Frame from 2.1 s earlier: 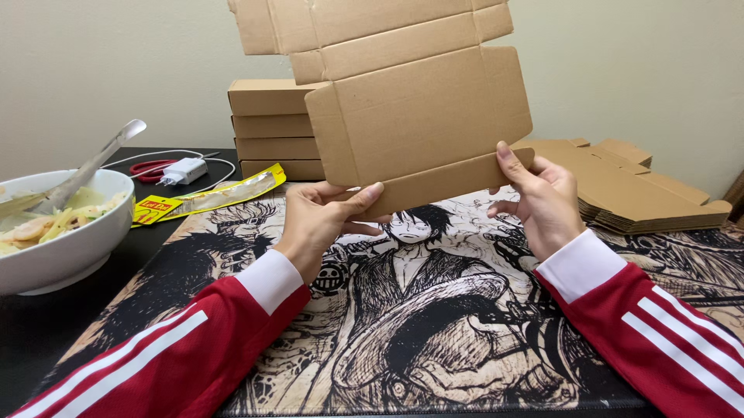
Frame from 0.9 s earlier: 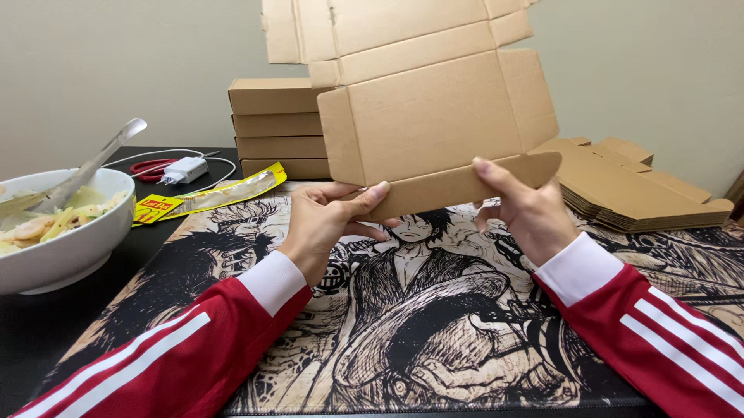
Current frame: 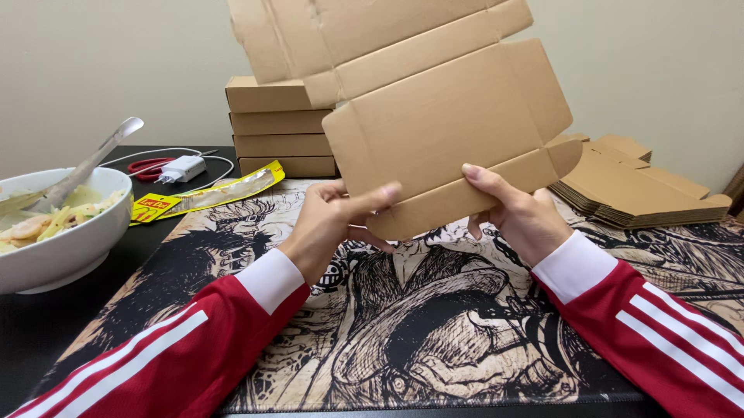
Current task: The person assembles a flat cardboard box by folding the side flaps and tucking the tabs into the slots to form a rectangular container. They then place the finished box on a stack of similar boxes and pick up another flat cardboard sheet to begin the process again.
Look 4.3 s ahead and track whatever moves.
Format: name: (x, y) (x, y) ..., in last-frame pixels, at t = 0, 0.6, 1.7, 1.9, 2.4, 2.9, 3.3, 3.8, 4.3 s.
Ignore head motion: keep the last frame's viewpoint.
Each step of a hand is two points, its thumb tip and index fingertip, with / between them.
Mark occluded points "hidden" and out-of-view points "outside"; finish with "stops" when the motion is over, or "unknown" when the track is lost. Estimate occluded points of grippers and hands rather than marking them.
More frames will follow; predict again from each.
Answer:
brown cardboard folding box: (416, 72) (373, 86) (328, 106) (307, 121) (293, 121) (275, 133) (275, 138) (372, 191) (440, 126)
left hand: (396, 189)/(395, 186) (420, 223)/(416, 204) (417, 227)/(413, 219) (425, 239)/(423, 232) (416, 234)/(418, 237) (410, 220)/(411, 230) (423, 226)/(425, 244) (376, 161)/(409, 185) (362, 168)/(368, 179)
right hand: (472, 175)/(470, 169) (445, 203)/(444, 188) (443, 198)/(441, 202) (455, 188)/(451, 199) (451, 195)/(444, 195) (458, 183)/(453, 196) (451, 193)/(445, 199) (513, 148)/(505, 160) (574, 135)/(566, 146)

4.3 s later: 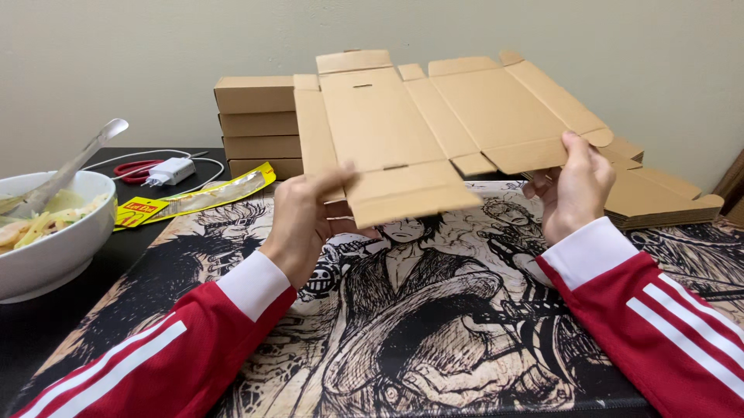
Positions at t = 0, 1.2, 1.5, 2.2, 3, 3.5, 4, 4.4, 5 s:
brown cardboard folding box: (432, 125) (431, 110) (430, 102) (443, 107) (448, 126) (405, 82) (382, 88) (383, 89) (378, 73)
left hand: (353, 169)/(359, 180) (366, 179)/(353, 177) (369, 176)/(351, 179) (383, 187)/(367, 189) (414, 223)/(392, 202) (397, 197)/(383, 182) (401, 227)/(389, 216) (370, 178)/(367, 178) (367, 159)/(385, 173)
right hand: (567, 134)/(559, 146) (521, 131)/(528, 146) (510, 131)/(520, 145) (484, 165)/(488, 163) (449, 188)/(452, 162) (448, 195)/(440, 195) (427, 205)/(425, 207) (486, 151)/(482, 161) (504, 131)/(494, 143)

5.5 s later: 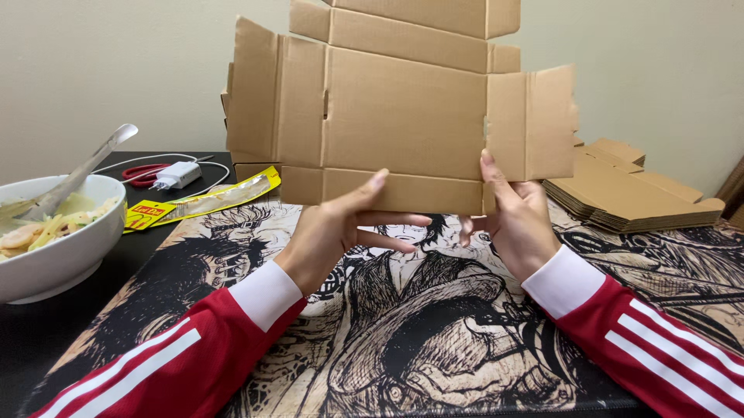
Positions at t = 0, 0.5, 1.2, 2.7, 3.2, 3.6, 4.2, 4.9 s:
brown cardboard folding box: (405, 87) (443, 94) (425, 93) (438, 94) (410, 106) (411, 118) (414, 127) (433, 154)
left hand: (386, 173)/(410, 182) (352, 147)/(369, 127) (398, 201)/(386, 159) (350, 145)/(356, 122) (345, 162)/(353, 147) (330, 157)/(326, 157) (345, 155)/(339, 139) (381, 183)/(340, 121)
right hand: (482, 153)/(463, 172) (516, 145)/(503, 179) (521, 139)/(505, 102) (499, 152)/(499, 137) (469, 173)/(480, 145) (437, 210)/(464, 128) (467, 176)/(486, 111) (526, 133)/(532, 115)

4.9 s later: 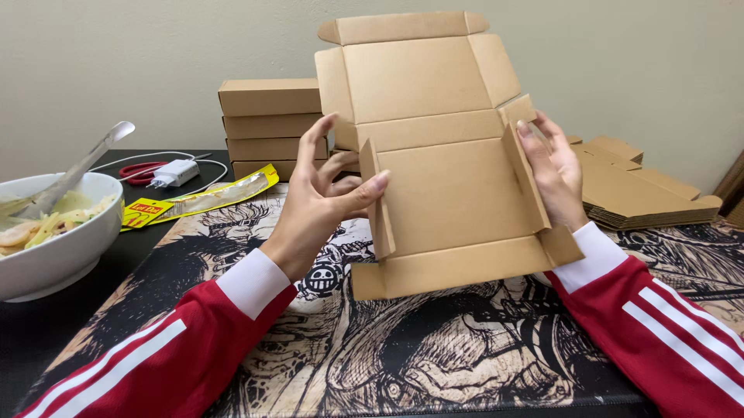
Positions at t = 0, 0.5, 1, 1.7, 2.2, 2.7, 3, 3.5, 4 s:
brown cardboard folding box: (432, 151) (436, 156) (418, 191) (320, 105) (330, 102) (342, 88) (354, 95) (365, 95) (364, 99)
left hand: (380, 179)/(339, 118) (385, 189)/(352, 99) (362, 147)/(356, 158) (281, 124)/(277, 137) (304, 135)/(293, 151) (334, 139)/(345, 159) (349, 153)/(341, 143) (359, 170)/(343, 155) (346, 165)/(356, 156)
right hand: (525, 130)/(532, 111) (497, 148)/(496, 104) (485, 155)/(486, 115) (460, 200)/(462, 134) (475, 171)/(473, 124) (490, 160)/(500, 119) (493, 162)/(496, 127) (450, 185)/(471, 120) (469, 168)/(471, 124)

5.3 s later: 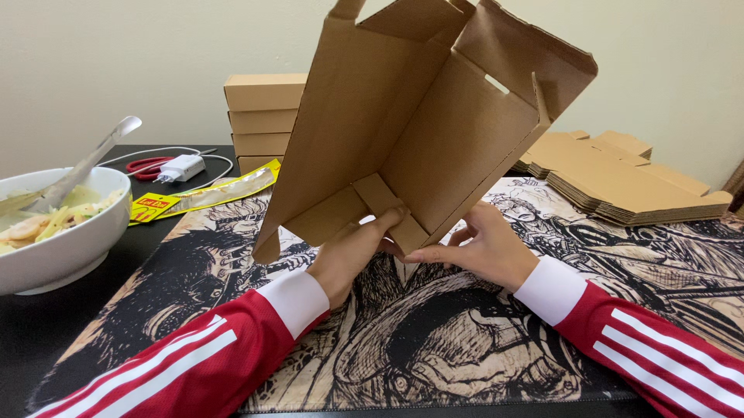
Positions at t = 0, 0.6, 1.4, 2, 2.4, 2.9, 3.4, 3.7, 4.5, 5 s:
brown cardboard folding box: (413, 122) (414, 124) (409, 120) (399, 119) (400, 115) (399, 118) (411, 110) (459, 115) (469, 138) (442, 132)
left hand: (404, 205)/(404, 245) (403, 218)/(399, 242) (393, 209)/(397, 228) (385, 200)/(387, 214) (385, 203)/(392, 207) (381, 211)/(398, 229) (396, 196)/(396, 204) (392, 173)/(379, 174) (364, 156)/(362, 155) (350, 171)/(368, 185)
right hand: (417, 259)/(417, 222) (416, 260)/(417, 226) (401, 261)/(403, 231) (399, 250)/(400, 217) (408, 246)/(408, 222) (402, 254)/(404, 221) (416, 241)/(417, 227) (426, 223)/(422, 214) (449, 211)/(442, 191) (523, 163)/(490, 163)

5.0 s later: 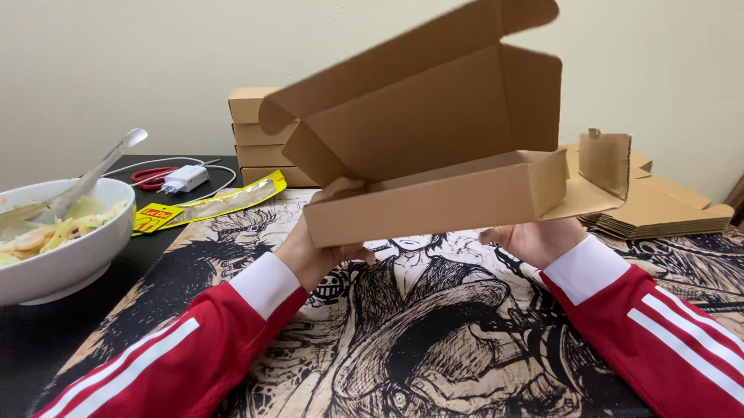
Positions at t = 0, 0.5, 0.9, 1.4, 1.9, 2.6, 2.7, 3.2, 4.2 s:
brown cardboard folding box: (442, 145) (442, 137) (478, 129) (528, 112) (525, 115) (515, 113) (513, 114) (514, 108) (489, 114)
left hand: (352, 183)/(369, 196) (345, 189)/(351, 192) (306, 121)/(358, 130) (486, 274)/(529, 329) outside outside/(718, 93) outside/(714, 105) (392, 120)/(383, 145) (408, 144)/(411, 150)
right hand: (523, 175)/(490, 175) (531, 191)/(459, 174) (491, 178)/(455, 164) (516, 152)/(500, 154) (514, 154)/(495, 165) (508, 151)/(490, 161) (508, 153)/(491, 164) (514, 154)/(487, 164) (487, 161)/(465, 164)

